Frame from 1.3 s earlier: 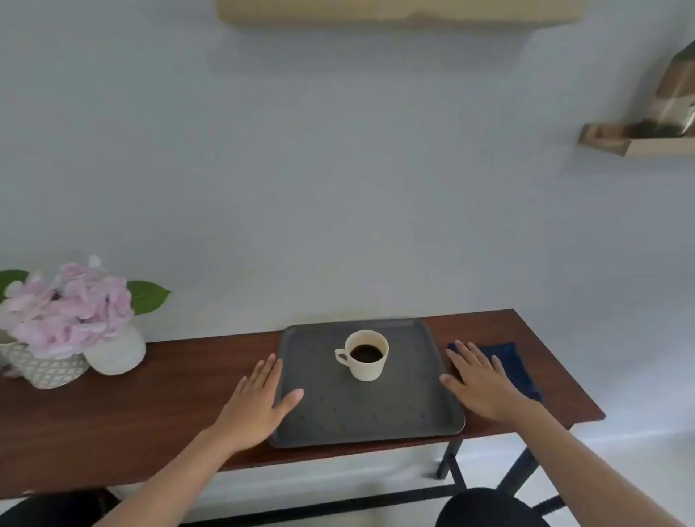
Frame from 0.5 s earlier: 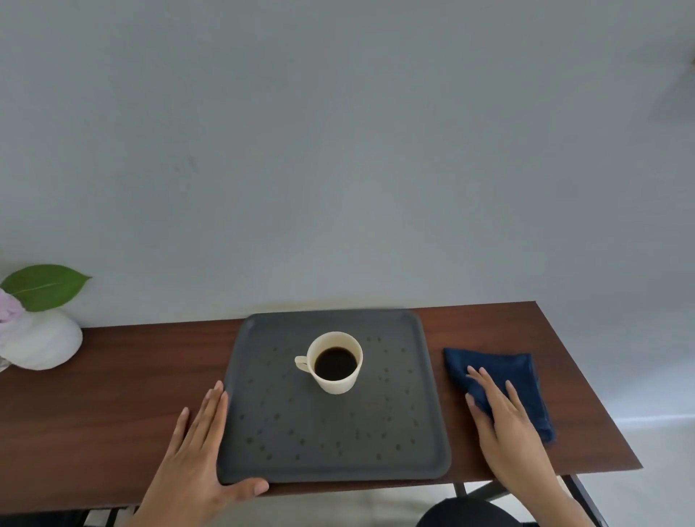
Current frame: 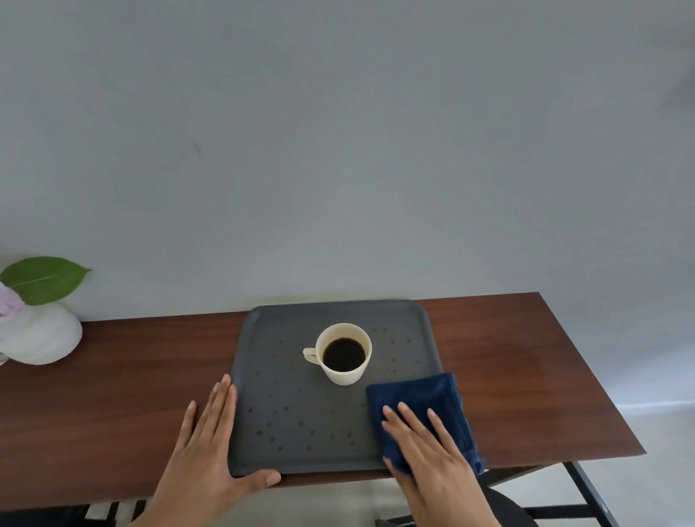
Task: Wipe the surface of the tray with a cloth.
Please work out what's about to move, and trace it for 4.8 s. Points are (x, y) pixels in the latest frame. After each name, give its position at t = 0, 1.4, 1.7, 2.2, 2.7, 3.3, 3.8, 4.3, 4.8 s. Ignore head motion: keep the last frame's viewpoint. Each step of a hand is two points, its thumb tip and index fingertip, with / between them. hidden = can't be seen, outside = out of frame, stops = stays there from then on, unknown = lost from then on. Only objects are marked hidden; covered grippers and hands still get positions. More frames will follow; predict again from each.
dark blue cloth: (421, 422) (403, 324) (409, 348) (423, 425) (411, 357) (406, 322) (416, 325) (420, 349) (434, 410)
right hand: (387, 462)/(382, 428) (375, 340)/(375, 311) (381, 369)/(378, 338) (397, 463)/(391, 444) (386, 372)/(383, 341) (381, 333)/(385, 307) (390, 332)/(393, 307) (397, 364)/(392, 334) (406, 429)/(400, 389)

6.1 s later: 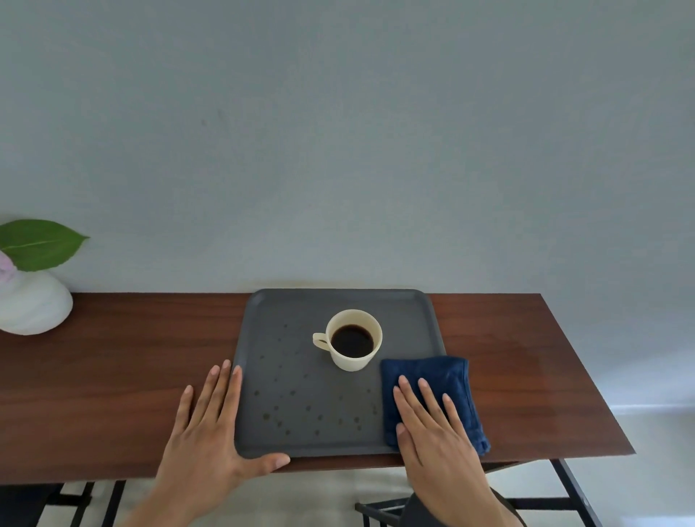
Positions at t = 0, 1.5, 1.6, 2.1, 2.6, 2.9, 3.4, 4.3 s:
dark blue cloth: (431, 404) (331, 420) (333, 420) (354, 416) (414, 412) (369, 419) (272, 419) (352, 418)
left hand: (286, 456)/(235, 369) (342, 492)/(326, 398) (356, 489)/(342, 404) (383, 465)/(374, 410) (448, 454)/(436, 408) (385, 453)/(384, 417) (282, 455)/(286, 417) (361, 451)/(362, 420)
right hand: (399, 418)/(403, 378) (459, 359)/(459, 333) (451, 355)/(447, 325) (443, 354)/(433, 325) stops

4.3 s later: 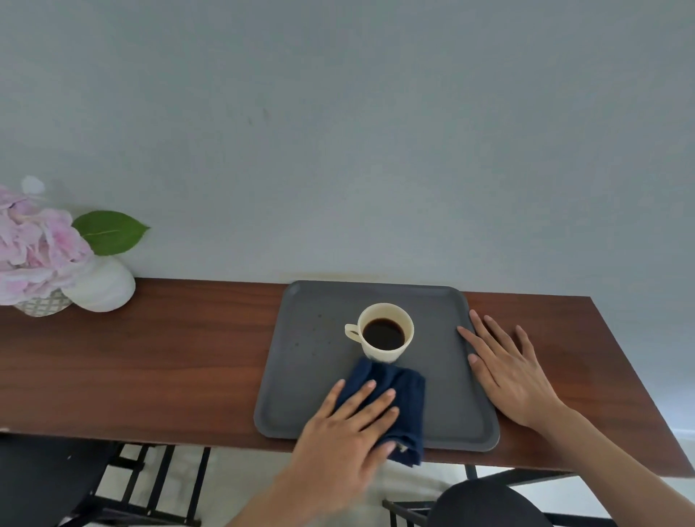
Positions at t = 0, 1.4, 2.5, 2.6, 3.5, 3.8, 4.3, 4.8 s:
dark blue cloth: (381, 409) (314, 341) (316, 327) (312, 346) (432, 407) (436, 392) (438, 327) (438, 326)
left hand: (389, 441)/(391, 412) (326, 354)/(329, 326) (322, 341)/(328, 314) (319, 361)/(327, 332) (446, 449)/(453, 418) (454, 411)/(455, 370) (457, 346)/(450, 306) (408, 406)/(411, 379)
right hand: (474, 353)/(464, 325) (474, 352)/(464, 324) (473, 352)/(463, 322) (472, 352)/(462, 323) (476, 353)/(466, 323) (487, 359)/(478, 334) (492, 363)/(492, 345) (491, 357)/(490, 335)

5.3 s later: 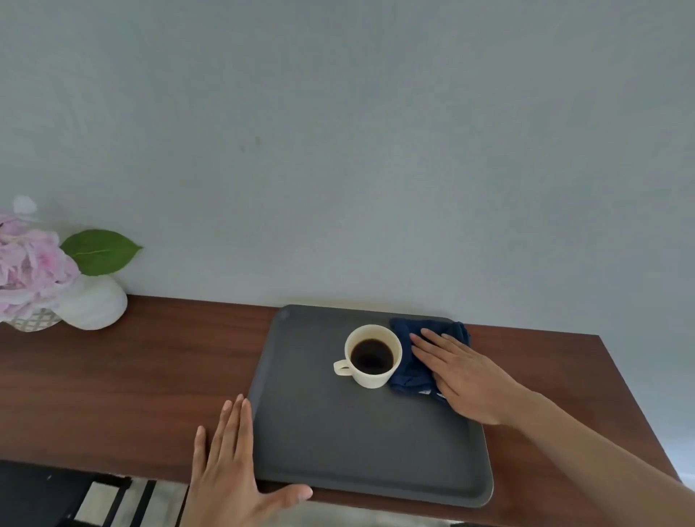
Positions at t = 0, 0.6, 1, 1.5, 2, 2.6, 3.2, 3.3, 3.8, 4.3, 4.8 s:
dark blue cloth: (429, 356) (419, 352) (397, 345) (384, 343) (386, 343) (433, 371) (418, 444) (400, 442) (418, 427) (409, 437) (339, 440)
right hand: (435, 372)/(414, 341) (433, 367)/(392, 341) (415, 354)/(373, 336) (402, 351)/(362, 332) (407, 351)/(364, 333) (449, 392)/(416, 354) (415, 472)/(386, 422) (396, 470)/(368, 421) (413, 451)/(403, 400) (394, 465)/(372, 413) (319, 481)/(298, 428)

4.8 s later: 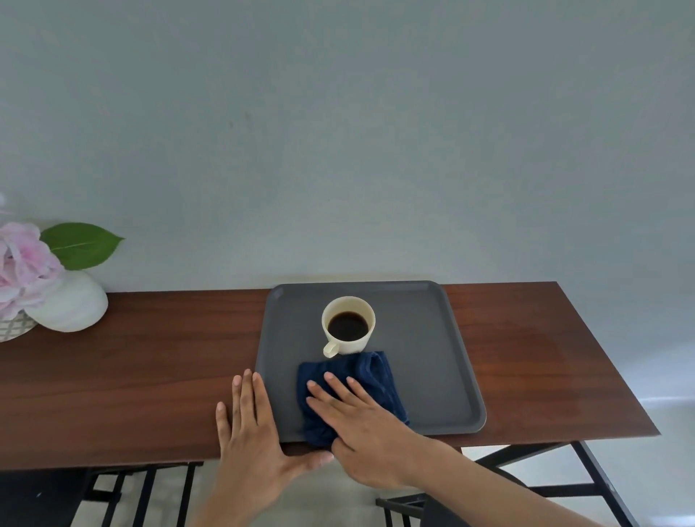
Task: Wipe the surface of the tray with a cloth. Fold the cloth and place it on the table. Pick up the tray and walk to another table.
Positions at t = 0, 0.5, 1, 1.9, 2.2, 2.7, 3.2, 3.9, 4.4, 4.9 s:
dark blue cloth: (349, 397) (351, 401) (448, 399) (460, 397) (523, 360) (543, 363) (550, 365) stops
dark gray tray: (366, 360) (366, 360) (366, 360) (366, 360) (366, 360) (366, 360) (366, 360) (366, 362) (387, 395) outside
cream coffee cup: (349, 325) (349, 325) (349, 325) (349, 325) (349, 325) (349, 325) (349, 325) (349, 325) (373, 343) (536, 483)
left hand: (332, 453)/(260, 384) (329, 457)/(261, 385) (330, 453)/(246, 376) (432, 359)/(415, 373) (499, 321)/(479, 330) (528, 346)/(498, 314) (400, 300)/(364, 268) (298, 376)/(253, 349) (306, 392)/(266, 345) (427, 493)/(393, 395)
right hand: (335, 434)/(309, 392) (344, 435)/(320, 394) (458, 436)/(425, 389) (487, 373)/(496, 386) (548, 336)/(558, 348) (561, 351)/(571, 330) (464, 344)/(469, 321) (439, 363)/(465, 333) (479, 411)/(521, 375) outside

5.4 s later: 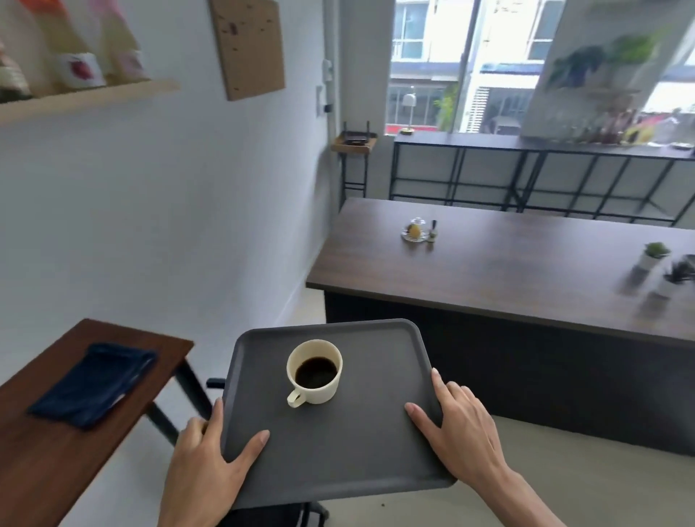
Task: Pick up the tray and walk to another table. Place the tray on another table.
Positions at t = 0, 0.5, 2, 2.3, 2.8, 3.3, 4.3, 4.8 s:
dark gray tray: (332, 409) (428, 328) (418, 262) stops
cream coffee cup: (315, 371) (414, 300) (411, 248) (411, 249) (411, 249) (414, 251) (419, 257) (419, 260)
left hand: (266, 433)/(218, 399) (379, 333)/(342, 311) (385, 264)/(362, 254) (385, 264)/(363, 252) (412, 255)/(398, 241) (404, 258)/(407, 244) (402, 256)/(418, 242) (369, 255)/(362, 245)
right hand: (411, 403)/(437, 367) (483, 340)/(504, 322) (459, 276)/(475, 266) (459, 276)/(475, 267) (425, 250)/(433, 239) (419, 255)/(426, 250) (425, 259)/(434, 261) (470, 268)/(477, 267)

